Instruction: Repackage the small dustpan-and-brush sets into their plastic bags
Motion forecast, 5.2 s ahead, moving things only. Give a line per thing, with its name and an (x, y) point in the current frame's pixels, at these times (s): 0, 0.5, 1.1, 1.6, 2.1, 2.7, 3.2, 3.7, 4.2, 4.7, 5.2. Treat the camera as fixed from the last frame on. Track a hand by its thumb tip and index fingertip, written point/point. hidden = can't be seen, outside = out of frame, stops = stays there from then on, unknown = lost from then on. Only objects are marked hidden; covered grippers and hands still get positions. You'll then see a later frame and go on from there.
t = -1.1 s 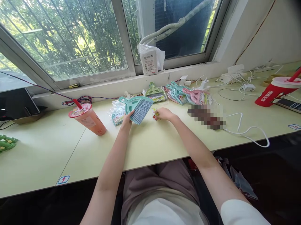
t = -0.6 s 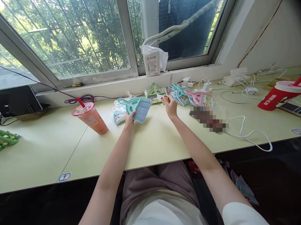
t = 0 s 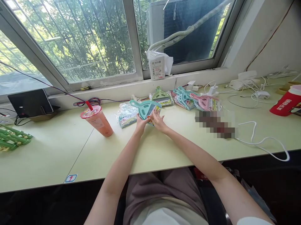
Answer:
teal dustpan-and-brush set: (146, 109) (148, 106) (156, 105) (156, 110) (156, 110) (153, 109) (150, 107) (148, 107) (151, 105) stops
colorful paper label card: (154, 112) (153, 110) (160, 107) (162, 110) (161, 109) (158, 111) (155, 110) (151, 111) (155, 110) (157, 114) (156, 113)
clear plastic bag: (127, 111) (127, 111) (132, 110) (131, 112) (131, 112) (133, 107) (139, 103) (141, 100) (148, 101) (153, 103) (153, 102)
left hand: (151, 118)/(143, 112) (144, 113)/(143, 110) (139, 117)/(142, 119) (133, 119)/(135, 118) (132, 119)/(133, 121) (133, 113)/(135, 113) (143, 113)/(142, 111) (137, 108)/(141, 108) (149, 114)/(147, 110) (153, 116)/(149, 111) (151, 115)/(148, 110)
right hand: (149, 114)/(152, 107) (155, 114)/(155, 111) (162, 111)/(162, 108) (164, 113)/(164, 111) (164, 113)/(163, 111) (160, 113)/(160, 110) (155, 113)/(157, 111) (152, 114)/(154, 112) (155, 114)/(157, 110) (161, 108)/(159, 111) (159, 108)/(158, 111)

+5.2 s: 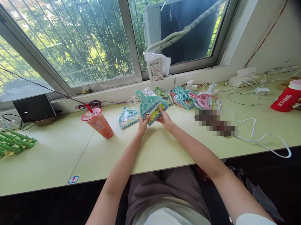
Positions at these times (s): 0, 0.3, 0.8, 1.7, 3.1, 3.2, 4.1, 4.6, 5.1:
teal dustpan-and-brush set: (152, 106) (153, 106) (152, 106) (143, 109) (148, 110) (148, 111) (146, 109) (131, 112) (131, 113)
colorful paper label card: (155, 113) (155, 112) (155, 111) (145, 113) (149, 116) (149, 116) (147, 115) (131, 117) (131, 118)
clear plastic bag: (150, 103) (151, 104) (151, 104) (144, 113) (148, 112) (148, 112) (146, 110) (131, 113) (131, 114)
left hand: (150, 116)/(147, 111) (153, 116)/(150, 112) (145, 112)/(148, 112) (139, 117)/(138, 115) (147, 123)/(146, 119) (147, 123)/(146, 118) (139, 116)/(138, 116) (121, 121)/(121, 119) (122, 121)/(118, 117)
right hand: (158, 109)/(157, 111) (156, 111)/(159, 111) (156, 111)/(158, 110) (159, 111)/(156, 109) (159, 111)/(158, 108) (158, 112)/(158, 106) (154, 113)/(155, 112) (143, 114)/(142, 113) (141, 113)/(142, 113)

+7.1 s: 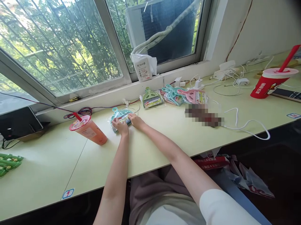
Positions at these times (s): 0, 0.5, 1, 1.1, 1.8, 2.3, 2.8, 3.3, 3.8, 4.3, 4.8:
teal dustpan-and-brush set: (121, 117) (110, 119) stops
colorful paper label card: (123, 119) (114, 124) (114, 124) (114, 124) (114, 124) (114, 124) (114, 124) (114, 124) hidden hidden hidden
clear plastic bag: (121, 117) (112, 120) (112, 120) (112, 120) (112, 120) (112, 120) (112, 120) (112, 120) hidden hidden hidden
light green dustpan: (151, 97) (151, 97) (151, 97) (151, 97) (142, 116) (128, 109) (134, 110) (136, 110) (140, 110) (148, 103) (146, 104)
green brush with gray bristles: (152, 99) (152, 99) (151, 98) (151, 99) (142, 116) (129, 109) (135, 110) (137, 111) (141, 110) (149, 103) (147, 104)
colorful paper label card: (153, 103) (153, 103) (154, 102) (153, 103) (143, 108) (131, 115) (138, 114) (141, 114) (146, 110) (153, 105) (151, 106)
clear plastic bag: (151, 99) (151, 99) (150, 98) (150, 99) (140, 115) (127, 109) (133, 110) (135, 111) (122, 111) (112, 115) (115, 116)
left hand: (122, 122)/(122, 118) (124, 120)/(126, 116) (125, 120)/(130, 119) (126, 120)/(131, 119) (133, 114)/(142, 116) (126, 117)/(127, 114) (130, 117)/(133, 114) (127, 114)/(133, 111) (116, 118)/(121, 114) (113, 118)/(117, 118) (127, 115)/(133, 113)
right hand: (132, 119)/(127, 118) (146, 110)/(144, 103) (146, 107)/(144, 106) (146, 108)/(145, 109) (140, 119)/(137, 121) (136, 123)/(133, 121) (145, 113)/(146, 113) (146, 113)/(148, 112) (151, 110)/(151, 107) (157, 107)/(159, 105) (155, 108)/(156, 106)

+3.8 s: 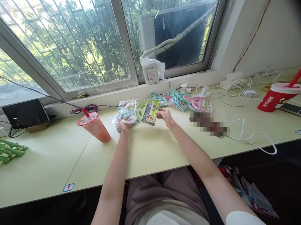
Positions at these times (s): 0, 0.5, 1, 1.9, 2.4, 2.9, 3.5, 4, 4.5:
light green dustpan: (146, 111) (154, 105) (152, 106) (138, 112) (147, 113) (143, 114) (153, 126) stops
green brush with gray bristles: (148, 111) (156, 106) (154, 107) (141, 114) (148, 115) (159, 112) (179, 123) (179, 123) (155, 125)
colorful paper label card: (152, 112) (160, 108) (157, 109) (163, 113) (168, 115) stops
clear plastic bag: (129, 111) (119, 114) (122, 115) stops
left hand: (121, 117)/(126, 114) (119, 117)/(123, 117) (133, 115)/(138, 114) (132, 116)/(134, 114) (145, 120)/(143, 117) (135, 115)/(139, 117) (141, 121)/(141, 128) (142, 121)/(141, 125) (145, 119)/(145, 119)
right hand: (157, 112)/(157, 110) (163, 110)/(164, 108) (161, 111)/(162, 109) (167, 114)/(169, 110) (148, 115)/(149, 113) (159, 104)/(159, 110) (170, 122)/(173, 117) (171, 122)/(173, 115) (154, 116)/(156, 117)

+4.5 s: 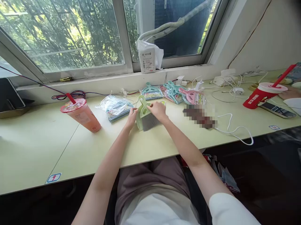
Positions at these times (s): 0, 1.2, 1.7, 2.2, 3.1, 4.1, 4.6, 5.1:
light green dustpan: (145, 117) (149, 117) (144, 111) (136, 104) (139, 103) (145, 103) stops
green brush with gray bristles: (149, 116) (149, 119) (145, 113) (139, 106) (142, 104) (147, 103) stops
colorful paper label card: (163, 103) hidden (161, 106) (151, 104) (144, 107) (151, 104) stops
left hand: (138, 110)/(138, 110) (145, 115)/(144, 113) (138, 111)/(137, 110) (136, 109)/(130, 104) (137, 108)/(134, 103) (124, 110)/(126, 107) (124, 112)/(127, 111) (122, 109)/(124, 106)
right hand: (148, 107)/(150, 108) (157, 103)/(156, 103) (160, 109)/(158, 108) (150, 101)/(150, 95) (146, 109)/(147, 106) (153, 106)/(153, 103) stops

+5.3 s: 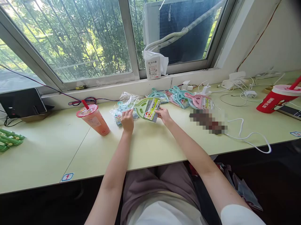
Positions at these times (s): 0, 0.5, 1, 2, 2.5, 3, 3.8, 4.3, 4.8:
light green dustpan: (147, 108) (145, 106) (146, 106) (144, 106) (144, 106) (147, 105) (151, 109) (156, 107) (154, 107)
green brush with gray bristles: (149, 108) (147, 106) (148, 107) (146, 106) (146, 107) (149, 106) (154, 110) (160, 107) (158, 107)
colorful paper label card: (152, 109) (150, 109) (150, 110) (148, 110) (147, 111) (152, 108) (156, 112) (160, 111) (158, 111)
clear plastic bag: (127, 104) (134, 97) (138, 98) (134, 101) (134, 100) (141, 99) (151, 101) stops
left hand: (131, 114)/(134, 109) (128, 110)/(115, 105) (140, 110)/(142, 109) (143, 113)/(144, 112) (141, 112)/(142, 109) (147, 114)/(150, 112) (153, 116)/(147, 110) (161, 121)/(159, 116) (156, 116)/(151, 111)
right hand: (155, 111)/(155, 108) (151, 110)/(153, 108) (151, 111)/(152, 110) (150, 110)/(150, 105) (149, 111)/(150, 107) (152, 110)/(154, 107) (157, 107)/(159, 108) (161, 105)/(164, 106) (160, 105)/(163, 107)

